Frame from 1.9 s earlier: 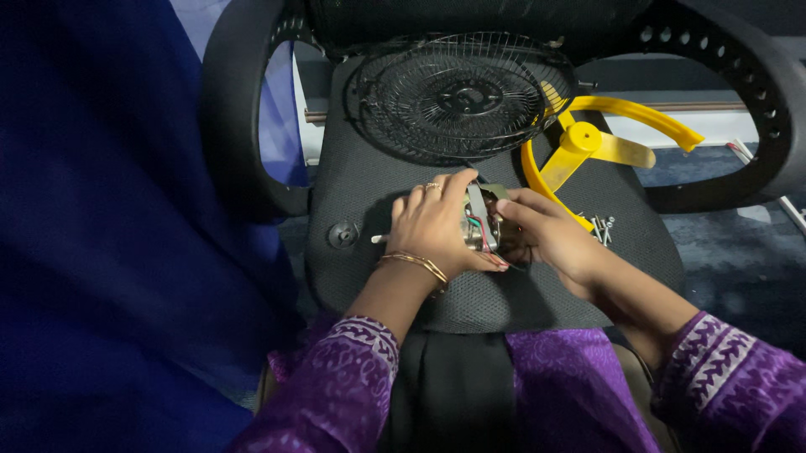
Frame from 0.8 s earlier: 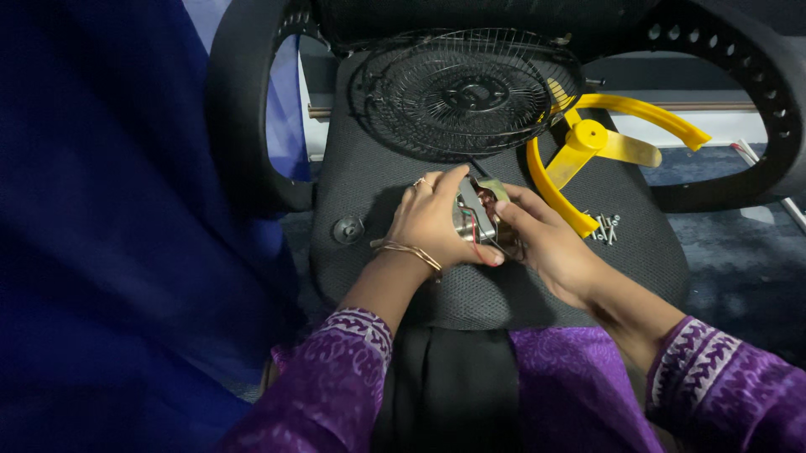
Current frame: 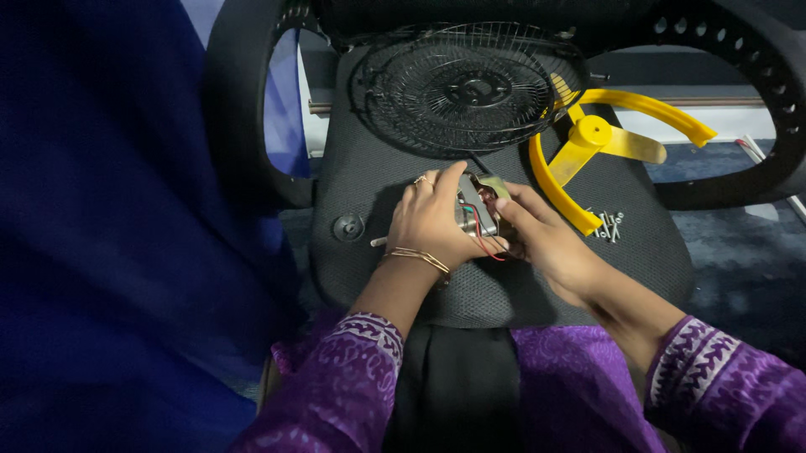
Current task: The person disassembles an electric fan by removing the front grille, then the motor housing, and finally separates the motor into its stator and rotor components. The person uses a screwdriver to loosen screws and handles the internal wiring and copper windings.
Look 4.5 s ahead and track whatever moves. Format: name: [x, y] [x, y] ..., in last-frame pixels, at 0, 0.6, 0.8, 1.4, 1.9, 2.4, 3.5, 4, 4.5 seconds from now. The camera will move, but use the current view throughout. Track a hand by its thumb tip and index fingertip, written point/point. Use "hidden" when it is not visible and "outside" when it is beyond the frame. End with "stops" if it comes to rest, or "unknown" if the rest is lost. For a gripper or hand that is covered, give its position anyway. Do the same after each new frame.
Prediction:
brass-tinted rear motor cover: [497, 204] [498, 201] [486, 188] [499, 197] [529, 176] [499, 211] [482, 224] stops
silver front motor cover: [463, 224] [463, 218] [453, 206] [466, 249] [428, 245] [422, 232] [429, 235] stops
copper-wound stator with rotor shaft: [475, 208] [474, 203] [466, 199] [473, 219] [439, 216] [433, 210] [433, 208] stops
left hand: [505, 251]/[458, 159] [497, 240]/[457, 161] [493, 227]/[448, 159] [487, 205]/[458, 173] [444, 211]/[409, 179] [433, 190]/[397, 177] [441, 196]/[408, 182] [442, 194]/[405, 179] [450, 207]/[384, 174]
right hand: [503, 200]/[485, 190] [513, 190]/[483, 187] [516, 199]/[488, 186] [514, 200]/[500, 185] [559, 169]/[525, 174] [492, 244]/[509, 188] [462, 262]/[470, 197] [455, 259]/[463, 204] [459, 255]/[464, 204]

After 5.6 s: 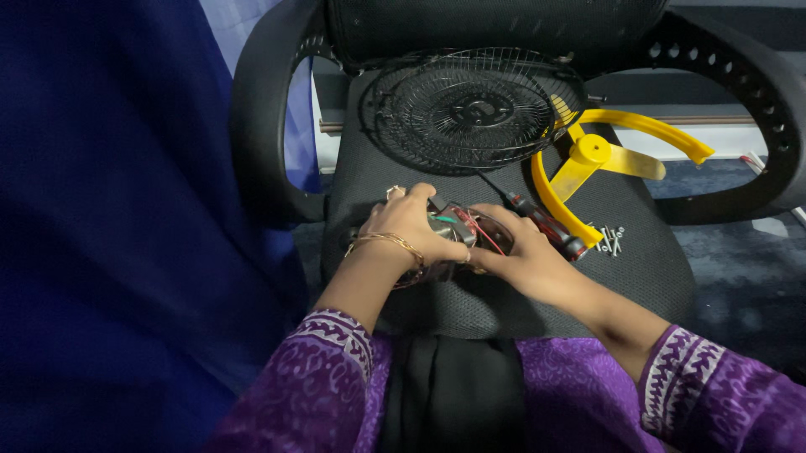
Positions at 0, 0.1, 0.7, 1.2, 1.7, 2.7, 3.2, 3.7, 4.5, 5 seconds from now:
brass-tinted rear motor cover: [489, 243] [488, 243] [484, 253] [488, 253] [495, 255] [500, 264] stops
silver front motor cover: [447, 234] [448, 233] [443, 228] [411, 201] [415, 178] [466, 211] [507, 232] [511, 247] [533, 229] [519, 226]
copper-wound stator with rotor shaft: [462, 226] [462, 227] [467, 224] [456, 227] [460, 203] [429, 186] [429, 184] [428, 188] [436, 197] [440, 202]
left hand: [462, 265]/[427, 191] [465, 266]/[427, 180] [452, 263]/[418, 186] [433, 215]/[378, 145] [429, 161]/[392, 139] [485, 189]/[424, 171] [442, 192]/[414, 167] [421, 182]/[413, 174] [408, 165]/[413, 175] [405, 160]/[405, 164]
right hand: [470, 261]/[471, 212] [471, 260]/[473, 212] [471, 243]/[475, 209] [485, 227]/[480, 208] [485, 228]/[478, 208] [488, 226]/[473, 220] [551, 208]/[544, 202] [544, 228]/[519, 223] [577, 211]/[546, 218] [562, 214]/[542, 223]

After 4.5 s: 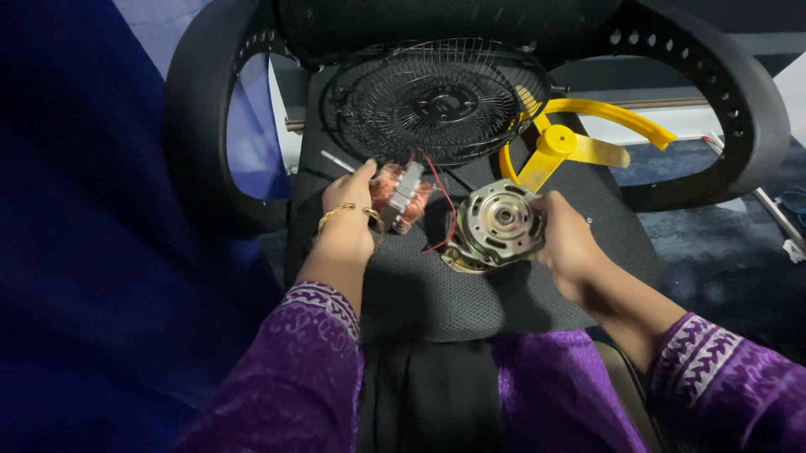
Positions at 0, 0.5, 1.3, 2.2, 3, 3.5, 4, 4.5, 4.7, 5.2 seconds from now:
silver front motor cover: [501, 220] [488, 219] [465, 222] [467, 227] [463, 231] stops
copper-wound stator with rotor shaft: [402, 194] [405, 198] [417, 196] [406, 233] stops
left hand: [373, 162]/[379, 172] [367, 157]/[369, 161] [385, 136]/[387, 140] [400, 184]/[400, 189] [403, 222]/[397, 211] [372, 198]/[368, 190] [372, 204]/[371, 202] [356, 197]/[357, 198] [348, 191]/[354, 194] [336, 184]/[341, 185]
right hand: [542, 201]/[513, 209] [528, 204]/[510, 214] [501, 205]/[497, 207] [513, 173]/[504, 171] [457, 225]/[452, 202] [450, 235]/[444, 218] [453, 234]/[446, 220] stops

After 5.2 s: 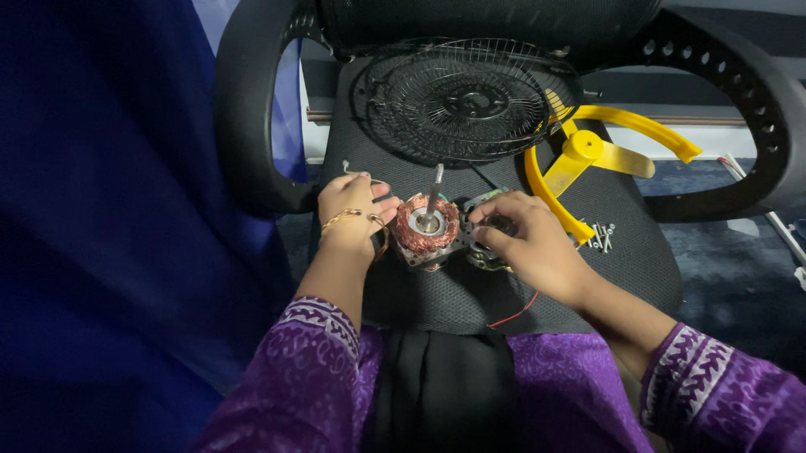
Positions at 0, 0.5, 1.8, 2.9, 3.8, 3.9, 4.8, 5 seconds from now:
left hand: [363, 177]/[367, 178] [363, 194]/[345, 187] [403, 200]/[440, 194] [410, 206]/[439, 222] stops
right hand: [480, 237]/[475, 223] [479, 237]/[475, 223] [511, 211]/[505, 189] [502, 197]/[498, 201] [486, 204]/[478, 210] [484, 201]/[475, 207] [472, 212]/[467, 208] [491, 200]/[487, 199]

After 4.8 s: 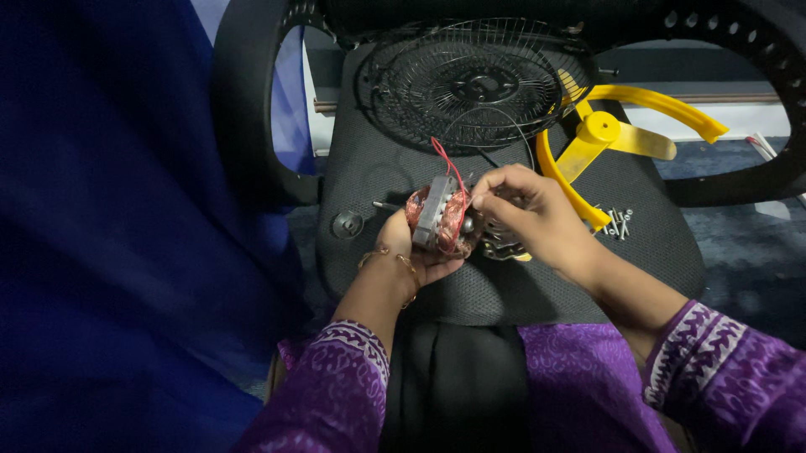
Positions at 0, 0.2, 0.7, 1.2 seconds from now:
copper-wound stator with rotor shaft: [440, 216] [443, 217] [444, 218] [466, 142]
left hand: [419, 199]/[449, 216] [418, 200]/[448, 216] [413, 176]/[455, 208] [449, 100]/[464, 122]
right hand: [478, 201]/[473, 197] [497, 189]/[492, 188] [469, 232]/[473, 190] [512, 165]/[525, 142]

